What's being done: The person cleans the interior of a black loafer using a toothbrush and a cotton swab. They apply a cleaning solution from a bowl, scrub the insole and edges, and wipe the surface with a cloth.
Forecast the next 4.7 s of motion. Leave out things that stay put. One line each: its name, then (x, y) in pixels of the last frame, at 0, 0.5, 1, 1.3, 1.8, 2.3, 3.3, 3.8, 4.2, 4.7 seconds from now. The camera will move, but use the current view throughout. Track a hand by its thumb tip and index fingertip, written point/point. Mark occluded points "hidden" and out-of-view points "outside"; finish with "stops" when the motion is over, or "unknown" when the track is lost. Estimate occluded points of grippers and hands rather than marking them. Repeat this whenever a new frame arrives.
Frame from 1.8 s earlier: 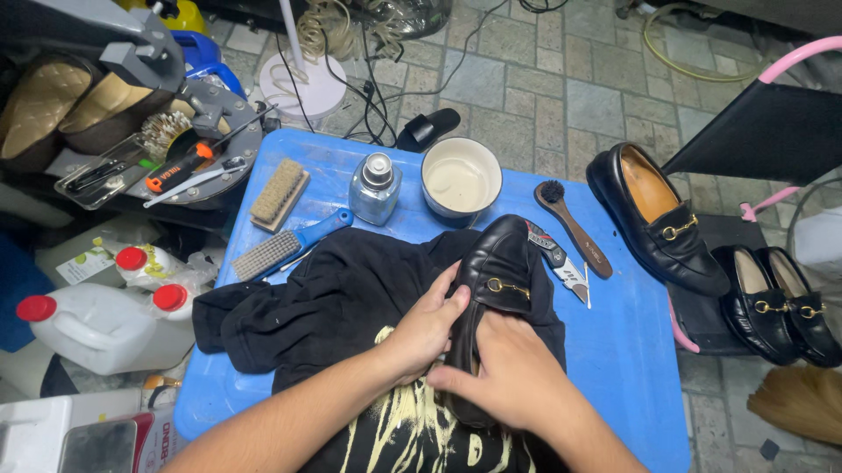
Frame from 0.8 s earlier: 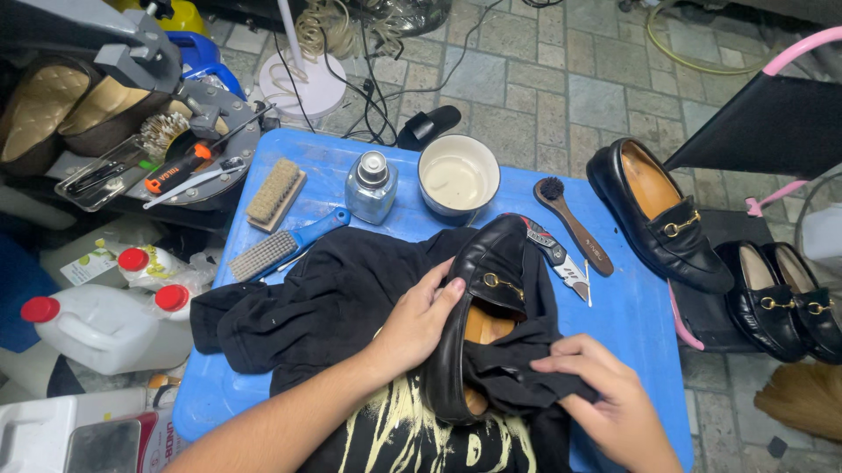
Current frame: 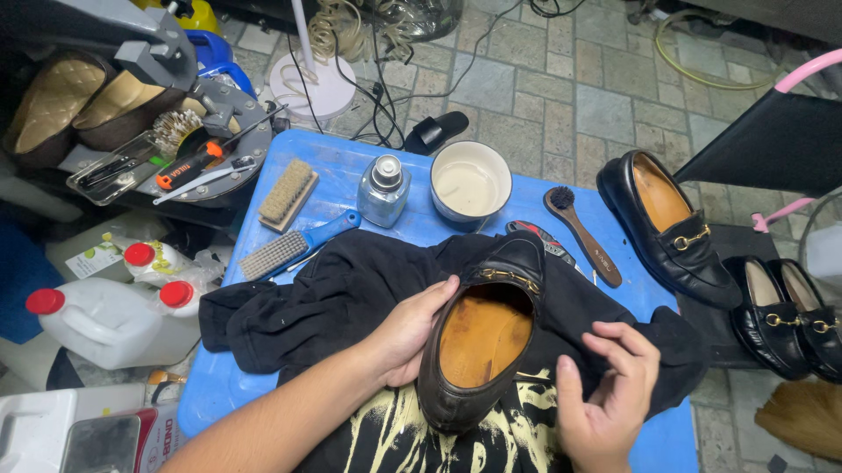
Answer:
black loafer with gold buckle: (484, 328) (507, 295) (486, 307) (434, 326) (448, 311) (454, 312) (446, 303) stops
wooden cotton swab: hidden hidden hidden hidden hidden (512, 365) (510, 405) (535, 387) (494, 194) (504, 208)
left hand: (453, 279)/(482, 288) (453, 287)/(468, 249) (381, 275)/(423, 287) (361, 316)/(359, 293) (470, 357)/(469, 302) (465, 359)/(466, 303) (466, 350)/(470, 282) (456, 357)/(477, 257) (462, 360)/(478, 268) (460, 356)/(460, 286)
right hand: (562, 359)/(593, 339) (540, 387)/(544, 354) (617, 341)/(588, 294) (539, 292)/(510, 276) (526, 297)/(507, 278) (526, 298)/(514, 279) (527, 422)/(519, 403) (536, 409)/(533, 389) (503, 190)/(512, 185) (535, 215)/(546, 210)

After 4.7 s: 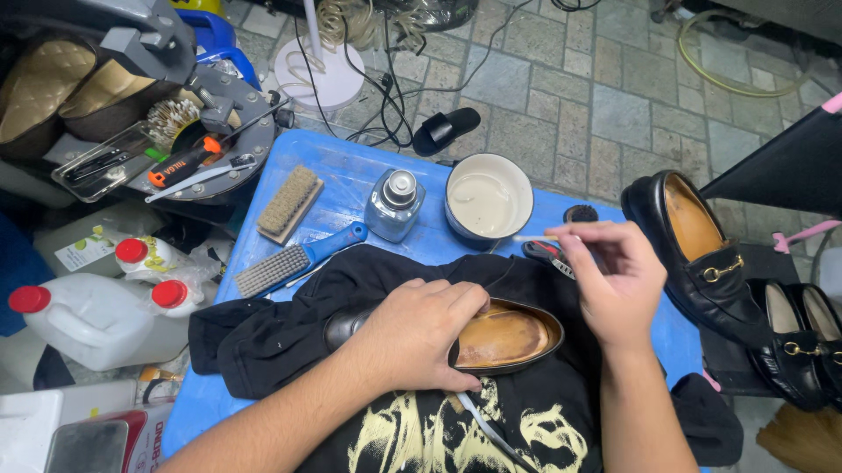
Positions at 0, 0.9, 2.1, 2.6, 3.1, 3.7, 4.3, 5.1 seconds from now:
wooden cotton swab: (533, 238) (502, 319) (510, 320) (508, 319) (505, 321) (504, 322) stops
left hand: (471, 390)/(475, 314) (467, 389)/(465, 324) (467, 386)/(451, 331) (466, 387)/(452, 333) (465, 389)/(453, 333) (474, 389)/(460, 330) (474, 392)/(461, 337) (476, 397)/(462, 340)
right hand: (563, 242)/(576, 238) (525, 334)/(542, 335) (531, 334)/(548, 336) (532, 334)/(550, 337) (530, 335)/(542, 335) (511, 334)/(519, 323) (513, 341)/(518, 332) (510, 342)/(515, 335)

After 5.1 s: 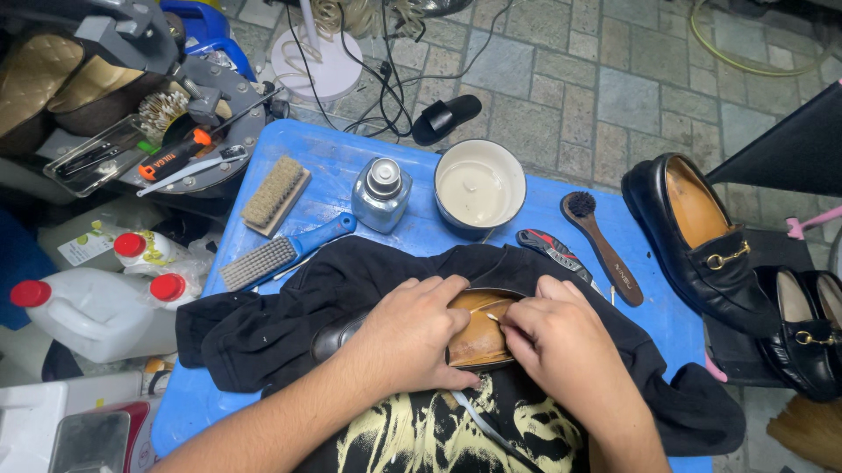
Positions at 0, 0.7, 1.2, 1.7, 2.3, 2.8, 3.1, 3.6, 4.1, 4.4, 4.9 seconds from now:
black loafer with gold buckle: (457, 332) (460, 332) (455, 351) (444, 354) (444, 354) (444, 354) (444, 354) (444, 354) (444, 354) (449, 335) (446, 335)
wooden cotton swab: (495, 318) (493, 305) (485, 318) (488, 359) (492, 365) (488, 352) (496, 308) (485, 331) (498, 305) (497, 318) (492, 318)
thin wooden swab stick piece: hidden hidden hidden hidden (483, 347) (452, 257) (443, 287) (448, 284) (419, 246) (468, 289) (468, 293)
left hand: (469, 389)/(454, 332) (489, 349)/(474, 297) (460, 332)/(474, 321) (462, 359)/(478, 357) (460, 341)/(477, 329) (423, 264)/(429, 250) (455, 300)/(417, 303) (469, 316)/(424, 306) (427, 262)/(399, 271) (467, 345)/(449, 298) (464, 352)/(448, 303)
right hand: (502, 333)/(507, 325) (504, 314)/(512, 310) (504, 322)/(497, 311) (508, 345)/(494, 347) (501, 367)/(499, 367) (501, 347)/(492, 345) (504, 320)/(503, 299) (493, 329)/(492, 322) (506, 320)/(511, 309) (507, 326)/(509, 316) (501, 324)/(503, 314)

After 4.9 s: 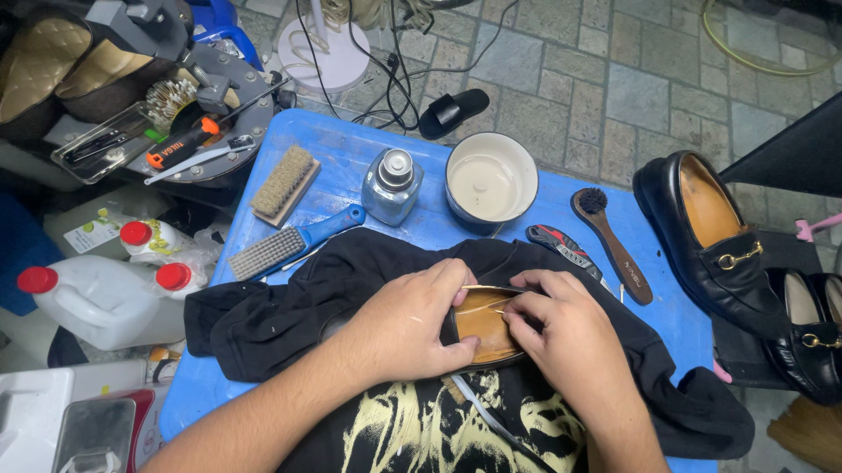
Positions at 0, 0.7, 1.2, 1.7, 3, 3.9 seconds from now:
black loafer with gold buckle: (460, 328) (466, 332) (467, 331) (468, 335) (467, 335) (443, 337)
thin wooden swab stick piece: (479, 286) (481, 288) (481, 287) (480, 289) (478, 287) (377, 252)
left hand: (474, 345)/(458, 296) (476, 350)/(459, 300) (476, 351)/(459, 301) (475, 350)/(457, 300) (475, 351)/(460, 295) (359, 281)/(346, 270)
right hand: (510, 319)/(513, 309) (507, 320)/(513, 310) (508, 321)/(512, 311) (510, 320)/(514, 308) (507, 318)/(512, 307) (512, 338)/(503, 305)

